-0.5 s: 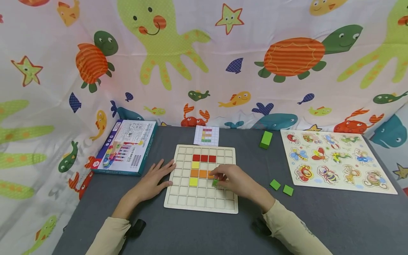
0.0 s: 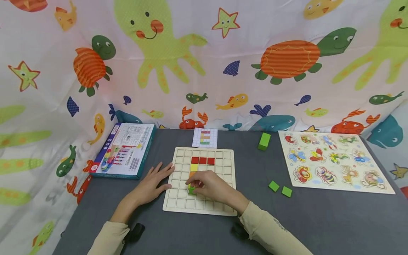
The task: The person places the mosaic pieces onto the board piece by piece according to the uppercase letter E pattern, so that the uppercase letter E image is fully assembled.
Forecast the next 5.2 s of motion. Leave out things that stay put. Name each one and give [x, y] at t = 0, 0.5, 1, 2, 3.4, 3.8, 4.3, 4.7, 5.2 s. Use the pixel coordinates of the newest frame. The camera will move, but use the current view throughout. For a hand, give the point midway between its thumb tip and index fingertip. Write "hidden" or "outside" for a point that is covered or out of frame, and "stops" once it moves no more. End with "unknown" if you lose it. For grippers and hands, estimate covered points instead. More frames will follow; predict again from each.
green square tile: [273, 186] [273, 186] [273, 186] [272, 185] [215, 183] [202, 192] stops
right hand: [191, 187] [189, 189] [211, 178] [269, 183] [213, 179] [201, 188] [198, 191] [210, 182] [260, 173]

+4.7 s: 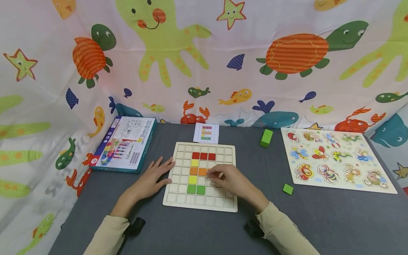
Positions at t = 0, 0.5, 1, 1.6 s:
green square tile: [288, 189] [288, 189] [287, 188] [279, 187]
right hand: [211, 178] [262, 170] [283, 184] [275, 180]

